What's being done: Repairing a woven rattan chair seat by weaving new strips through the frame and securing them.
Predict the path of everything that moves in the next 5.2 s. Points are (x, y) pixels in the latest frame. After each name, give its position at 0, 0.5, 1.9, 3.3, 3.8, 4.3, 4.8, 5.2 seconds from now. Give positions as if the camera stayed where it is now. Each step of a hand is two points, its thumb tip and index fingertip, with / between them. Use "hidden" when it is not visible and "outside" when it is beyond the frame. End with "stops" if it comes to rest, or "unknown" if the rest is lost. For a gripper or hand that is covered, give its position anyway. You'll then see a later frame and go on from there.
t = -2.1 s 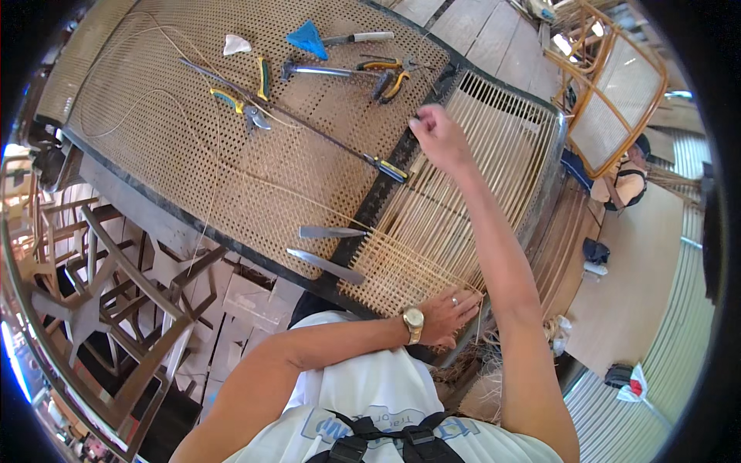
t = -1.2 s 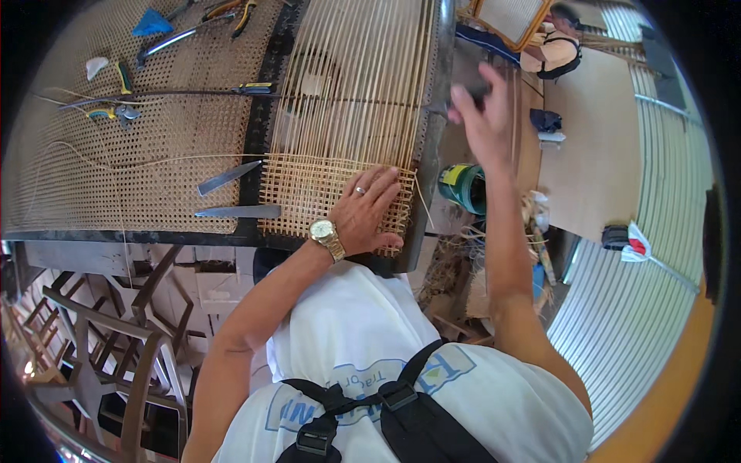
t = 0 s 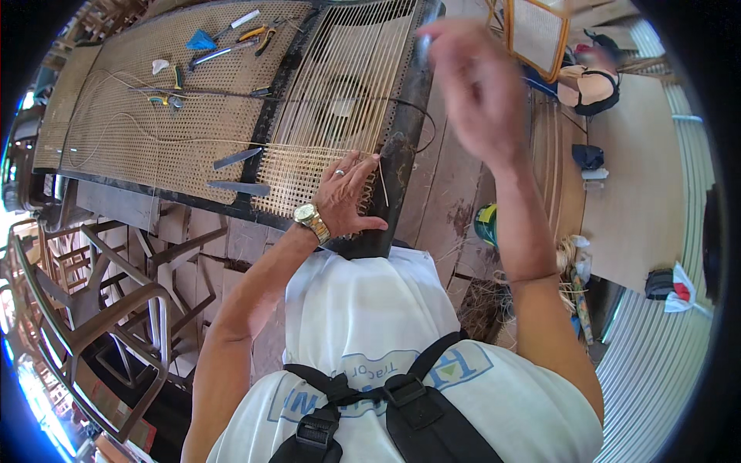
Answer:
dark-handled awl: (424, 49) hidden (399, 151) stops
long thin dark rod: (255, 96) (255, 96) (261, 102) (243, 132) (252, 134) (239, 131) stops
flat tapered metal blade: (240, 188) (240, 188) (240, 188) (240, 188) (240, 188) (240, 188) (242, 179) (499, 154)
flat tapered metal blade: (237, 157) (237, 157) (237, 157) (237, 157) (237, 157) (241, 141) (254, 144) (255, 190)
left hand: (383, 227)/(373, 159) (385, 232)/(370, 171) (240, 102)/(241, 90) (209, 129)/(210, 129) (139, 125)/(137, 123) (208, 132)/(205, 122) (244, 140)/(248, 127) (250, 212)/(261, 188)
right hand: (426, 54)/(434, 54) (326, 147)/(325, 144) (429, 92)/(448, 93) (265, 164)/(263, 152) (267, 164)/(265, 154) (259, 160)/(270, 146) (256, 193)/(259, 187) (488, 167)/(482, 174)

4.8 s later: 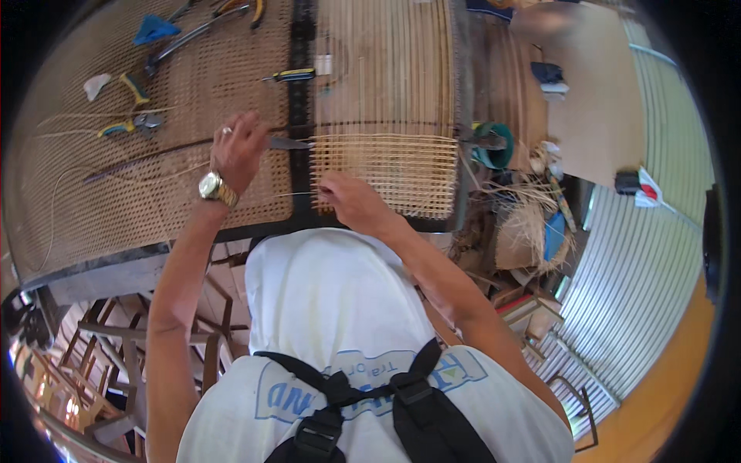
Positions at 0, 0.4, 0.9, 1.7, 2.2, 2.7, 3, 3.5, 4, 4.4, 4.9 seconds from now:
long thin dark rod: (272, 131) (272, 131) (283, 134) (333, 125) (320, 125) (318, 124) (317, 123) (313, 132) stops
flat tapered metal blade: (306, 193) (548, 135) (489, 113) (612, 179) (381, 123) (359, 171) (407, 33) (355, 118) (367, 118) (389, 62) (398, 73)
flat tapered metal blade: (286, 144) (302, 194) stops
left hand: (263, 142)/(266, 125) (301, 219)/(303, 188) (261, 142)/(253, 135) (270, 133)/(266, 132) (292, 134)/(291, 124) (301, 141)/(299, 132) stops
right hand: (323, 201)/(324, 194) (533, 139)/(522, 139) (482, 135)/(482, 135) (615, 174)/(608, 164) (390, 120)/(386, 122) (367, 202)/(363, 201) (426, 51)/(428, 47) (376, 112)/(378, 114) (390, 104)/(390, 106) (408, 81)/(411, 84) (412, 75)/(415, 79)

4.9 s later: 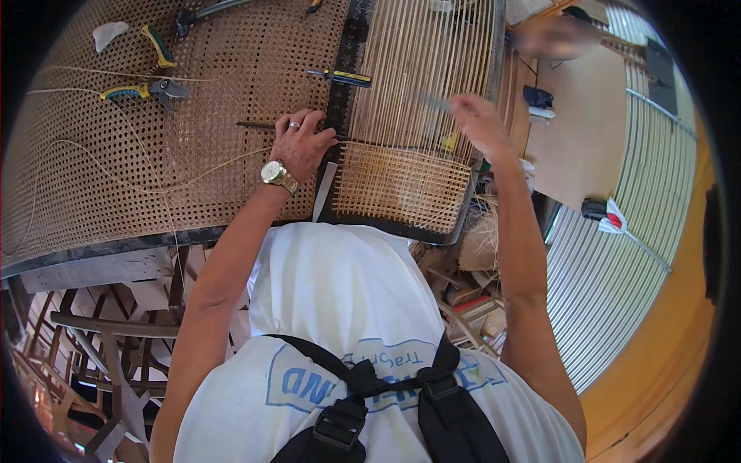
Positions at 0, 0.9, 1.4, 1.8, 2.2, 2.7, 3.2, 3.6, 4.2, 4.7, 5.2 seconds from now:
flat tapered metal blade: (443, 104) (414, 99) (433, 150) (448, 108) (439, 133) (489, 96) (461, 122) (457, 109) (473, 157) (493, 153) (510, 146)
right hand: (451, 106)/(449, 108) (431, 112)/(426, 111) (455, 132)/(453, 129) (469, 115)/(468, 116) (444, 131)/(446, 130) (499, 113)/(500, 111) (470, 130)/(468, 123) (474, 127)/(472, 124) (492, 155)/(489, 152) (507, 148)/(506, 144) (525, 150)/(520, 147)

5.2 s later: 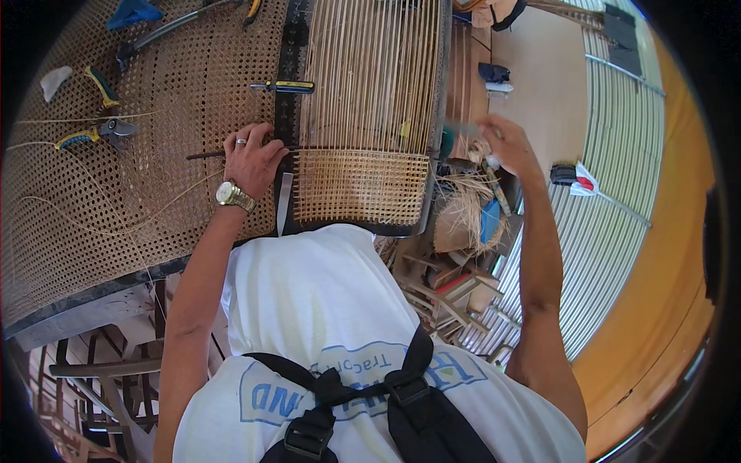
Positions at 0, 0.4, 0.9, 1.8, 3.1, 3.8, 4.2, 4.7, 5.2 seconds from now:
long thin dark rod: (308, 148) (309, 150) (307, 149) (304, 148) (304, 149) (315, 151) (320, 151) (322, 149) (308, 98)
flat tapered metal blade: (465, 128) (455, 142) (458, 101) (432, 97) (398, 121) (375, 204) (522, 177) (438, 142) (456, 124)
left hand: (283, 153)/(279, 146) (283, 154)/(277, 148) (283, 154)/(279, 147) (285, 154)/(281, 148) (284, 153)/(280, 148) (345, 232)/(342, 234) (252, 152)/(249, 142) (240, 154)/(235, 147) (217, 117)/(207, 115)
right hand: (482, 131)/(477, 128) (469, 143)/(467, 139) (474, 124)/(472, 121) (431, 128)/(431, 121) (413, 134)/(411, 131) (365, 213)/(362, 211) (508, 165)/(491, 157) (430, 159)/(437, 142) (445, 133)/(451, 134)

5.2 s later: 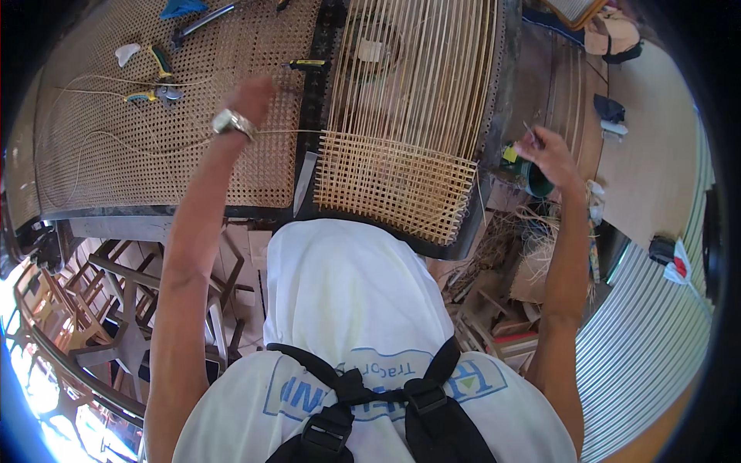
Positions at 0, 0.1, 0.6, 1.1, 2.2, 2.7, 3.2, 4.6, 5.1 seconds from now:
long thin dark rod: (342, 79) (330, 75) (308, 68) stops
flat tapered metal blade: (533, 135) (533, 115) (610, 147) (399, 183) (466, 122) (457, 139) (446, 152) (436, 154) (448, 126)
left hand: (267, 92)/(260, 90) (223, 73)/(218, 71) (289, 112)/(281, 92) (372, 222)/(374, 222) (252, 126)/(228, 112) (160, 143)/(134, 168) stops
right hand: (518, 144)/(526, 148) (516, 121)/(527, 128) (617, 123)/(602, 112) (410, 165)/(391, 170) (424, 126)/(421, 122) (416, 134)/(418, 137) (412, 145)/(417, 143) (405, 146)/(415, 145) (407, 127)/(408, 129)

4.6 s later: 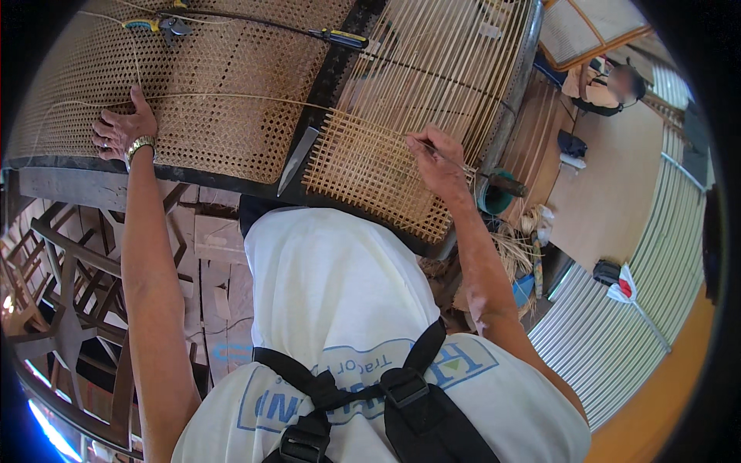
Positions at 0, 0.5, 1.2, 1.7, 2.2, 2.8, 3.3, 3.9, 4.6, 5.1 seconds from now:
flat tapered metal blade: (438, 154) (453, 131) (446, 132) (426, 146) (461, 136) (454, 148) (465, 143) (464, 156) (446, 174) (451, 161)
right hand: (409, 141)/(418, 142) (414, 123)/(412, 126) (406, 122)/(408, 126) (397, 132)/(401, 132) (422, 131)/(422, 132) (416, 137)/(417, 138) (428, 141)/(429, 144) (430, 143)/(430, 142) (424, 151)/(422, 145) (422, 145)/(422, 142)

